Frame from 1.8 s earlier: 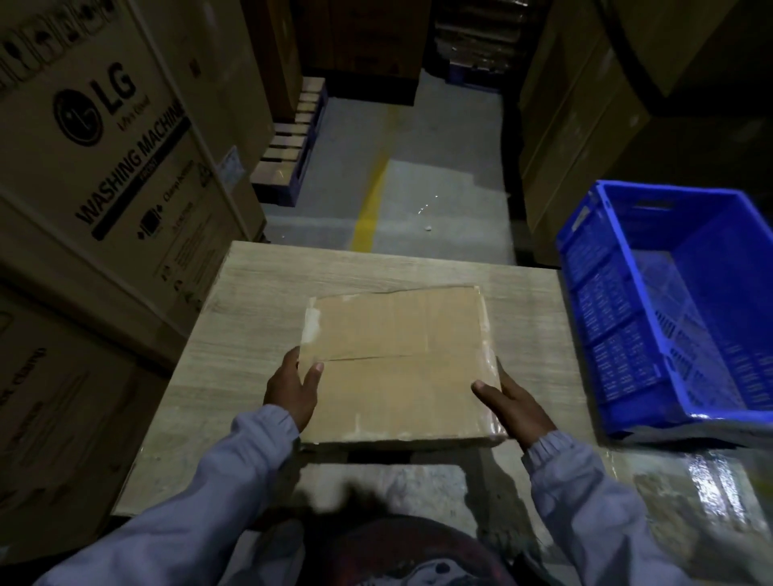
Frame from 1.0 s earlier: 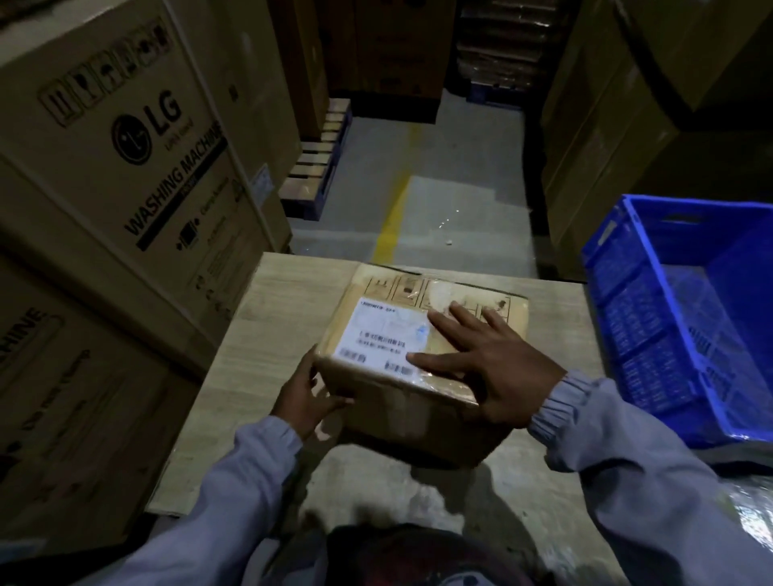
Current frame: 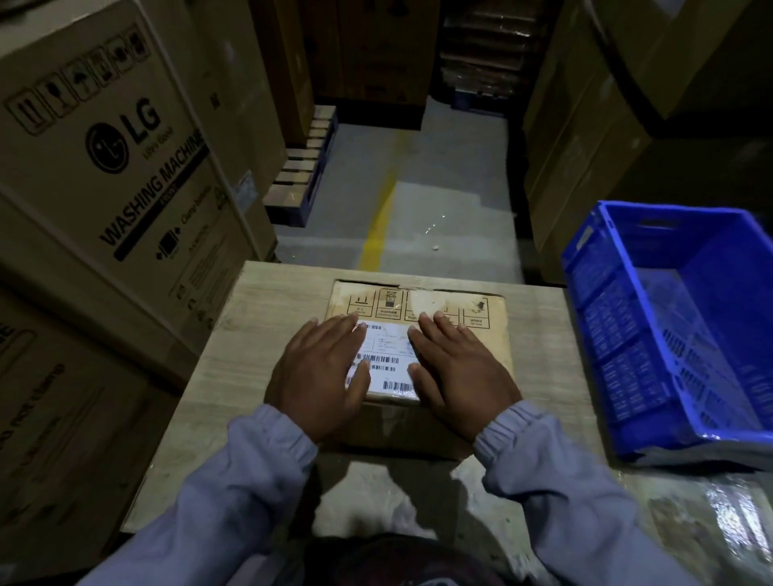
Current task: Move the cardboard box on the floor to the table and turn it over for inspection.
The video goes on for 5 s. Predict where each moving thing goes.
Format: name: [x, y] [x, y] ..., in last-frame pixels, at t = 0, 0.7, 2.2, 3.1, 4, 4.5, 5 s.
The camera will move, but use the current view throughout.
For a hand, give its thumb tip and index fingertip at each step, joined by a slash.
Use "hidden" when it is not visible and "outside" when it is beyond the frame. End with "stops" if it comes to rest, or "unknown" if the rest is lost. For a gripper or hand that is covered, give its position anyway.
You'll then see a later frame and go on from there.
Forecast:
punctured PICO cardboard box: [414, 362] [411, 367] [382, 371] [383, 379] [385, 380] [389, 380] [398, 379]
left hand: [364, 365]/[359, 333] [350, 324]/[328, 287] [313, 362]/[297, 319] [352, 393]/[355, 354] [358, 374]/[343, 314] [328, 391]/[297, 350] [316, 380]/[290, 350]
right hand: [413, 362]/[411, 326] [464, 342]/[493, 290] [436, 387]/[449, 340] [404, 399]/[412, 356] [408, 375]/[412, 322] [461, 399]/[476, 359] [481, 389]/[500, 356]

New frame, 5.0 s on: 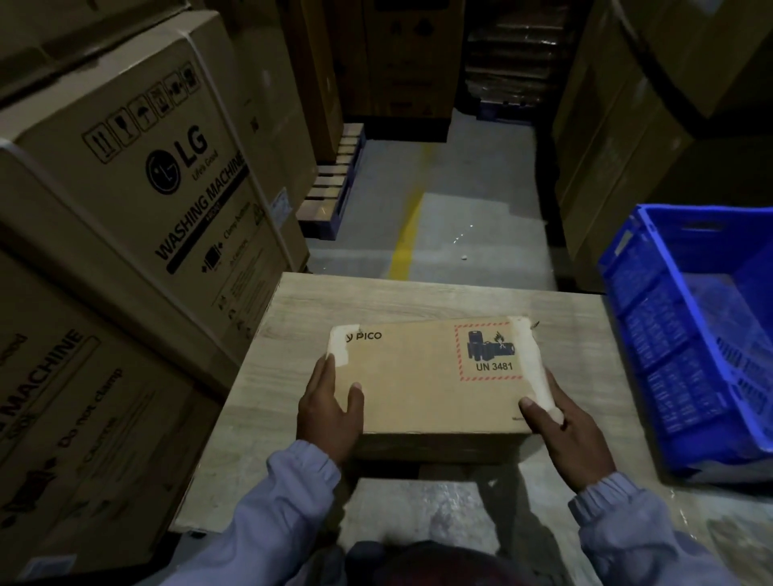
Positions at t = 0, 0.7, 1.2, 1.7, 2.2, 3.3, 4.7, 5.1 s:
punctured PICO cardboard box: [435, 384] [476, 367] [442, 364] [414, 370] [413, 374] [419, 377] [427, 376] [428, 377]
left hand: [355, 385]/[329, 356] [413, 355]/[403, 336] [390, 355]/[354, 306] [365, 365]/[350, 325] [390, 354]/[377, 311] [362, 335]/[355, 328] [377, 372]/[373, 337] [412, 392]/[411, 380]
right hand: [520, 394]/[539, 362] [460, 385]/[481, 324] [473, 388]/[483, 340] [438, 386]/[447, 359] [440, 361]/[441, 307] [496, 323]/[508, 289] [464, 399]/[472, 365] [445, 405]/[446, 397]

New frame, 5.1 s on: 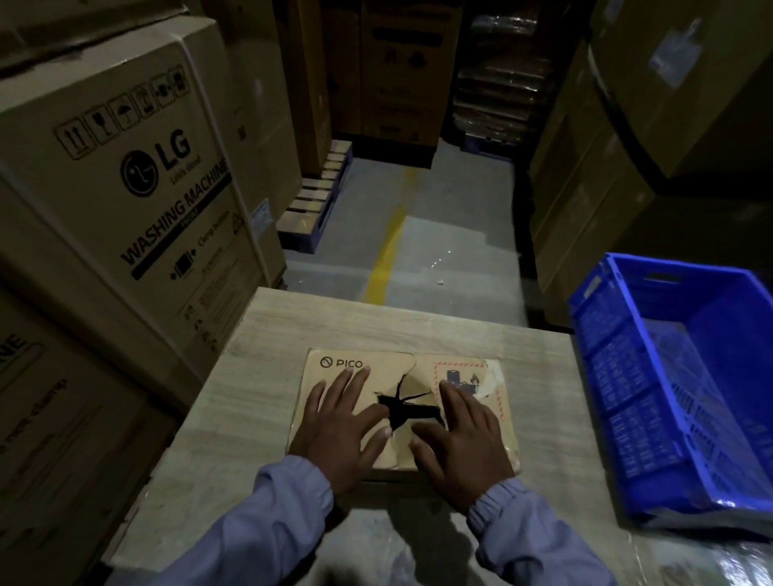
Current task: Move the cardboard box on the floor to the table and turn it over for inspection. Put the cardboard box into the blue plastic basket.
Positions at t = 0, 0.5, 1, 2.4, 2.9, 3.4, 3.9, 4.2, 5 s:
punctured PICO cardboard box: [402, 413] [401, 414] [403, 415] [419, 433] [427, 438] [432, 459] [436, 461] [475, 474] outside
left hand: [386, 429]/[385, 415] [392, 384]/[353, 338] [355, 380]/[283, 346] [348, 451]/[311, 410] [387, 371]/[377, 356] [374, 416]/[371, 414] [377, 407]/[376, 413] [416, 426]/[406, 421] outside
right hand: [418, 444]/[419, 434] [428, 393]/[453, 343] [476, 385]/[506, 388] [503, 476]/[507, 494] [456, 488]/[446, 512] [481, 471]/[482, 481] [484, 488]/[489, 483] [532, 502]/[533, 491] outside

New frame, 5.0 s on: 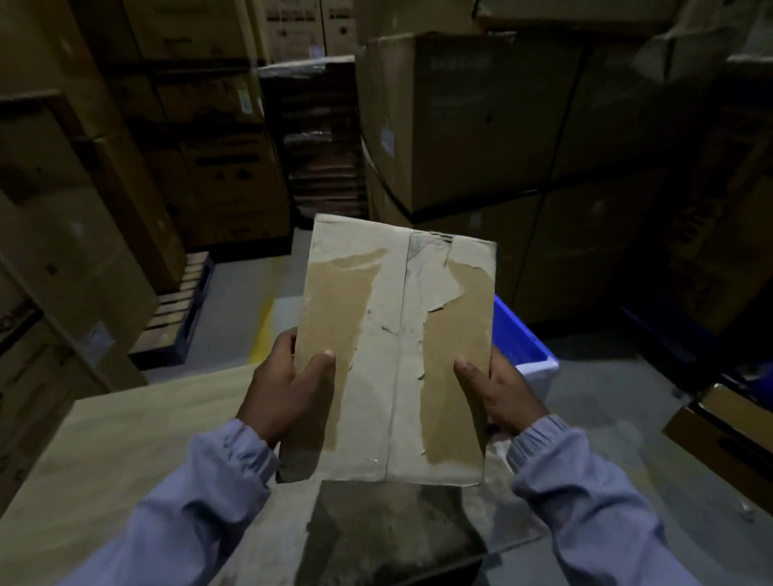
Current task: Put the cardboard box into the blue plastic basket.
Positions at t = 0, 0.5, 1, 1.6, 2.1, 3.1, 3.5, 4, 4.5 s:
punctured PICO cardboard box: [394, 350] [460, 246] [454, 269] [432, 296] [423, 287] [419, 275] [416, 287] [422, 286] [428, 293]
blue plastic basket: [519, 350] [519, 350] [519, 350] [519, 350] [519, 350] [433, 373] [436, 378] [442, 367] [468, 363]
left hand: [326, 348]/[312, 333] [411, 246]/[397, 238] [422, 290]/[402, 276] [403, 324]/[387, 311] [389, 323]/[380, 313] [388, 317]/[381, 309] [380, 336]/[372, 324] [399, 359]/[374, 341] [435, 406]/[402, 401]
right hand: [457, 353]/[459, 339] [511, 247]/[518, 232] [496, 281]/[499, 261] [478, 315]/[485, 307] [475, 309]/[472, 276] [485, 291]/[482, 271] [483, 300]/[480, 279] [501, 335]/[502, 317] [540, 382]/[539, 366]

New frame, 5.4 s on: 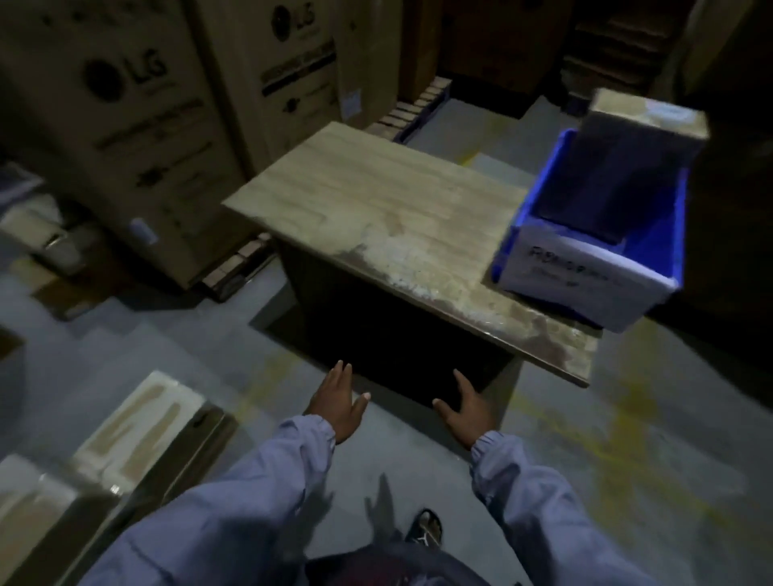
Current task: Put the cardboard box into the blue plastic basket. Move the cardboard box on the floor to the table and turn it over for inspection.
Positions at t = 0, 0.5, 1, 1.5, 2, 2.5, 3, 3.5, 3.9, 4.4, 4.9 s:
taped PICO cardboard box: [34, 522] [34, 522] [34, 522] [34, 522] [34, 522] [34, 522] [14, 537] [12, 455] [73, 385] [209, 312] [296, 262]
left hand: [363, 391]/[344, 361] [106, 542]/[81, 530] outside outside outside outside outside outside outside [89, 312]/[93, 302] [208, 237]/[215, 227]
right hand: [434, 401]/[455, 372] [165, 494]/[180, 452] [59, 527]/[69, 494] [12, 522]/[22, 500] outside/[10, 505] [21, 501]/[52, 478] [23, 501]/[52, 499] [25, 423]/[51, 413] [102, 368]/[122, 360] [248, 322]/[266, 311] [326, 283]/[340, 273]

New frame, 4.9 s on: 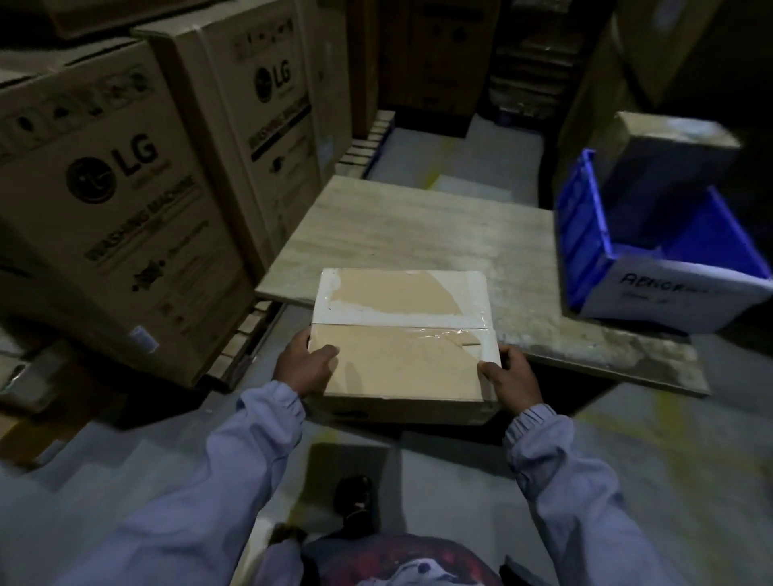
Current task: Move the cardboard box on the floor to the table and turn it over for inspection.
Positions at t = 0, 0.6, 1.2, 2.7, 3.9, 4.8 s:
taped PICO cardboard box: [403, 343] [407, 270] [417, 241] [424, 212] [427, 209] [424, 221]
left hand: [337, 348]/[330, 331] [347, 259]/[346, 253] [367, 227]/[368, 226] [368, 181]/[374, 186] [356, 192]/[367, 207] [374, 202]/[376, 207]
right hand: [482, 368]/[488, 352] [473, 292]/[481, 283] [474, 255]/[481, 248] [482, 208]/[487, 198] [490, 219]/[479, 215] [474, 222]/[475, 217]

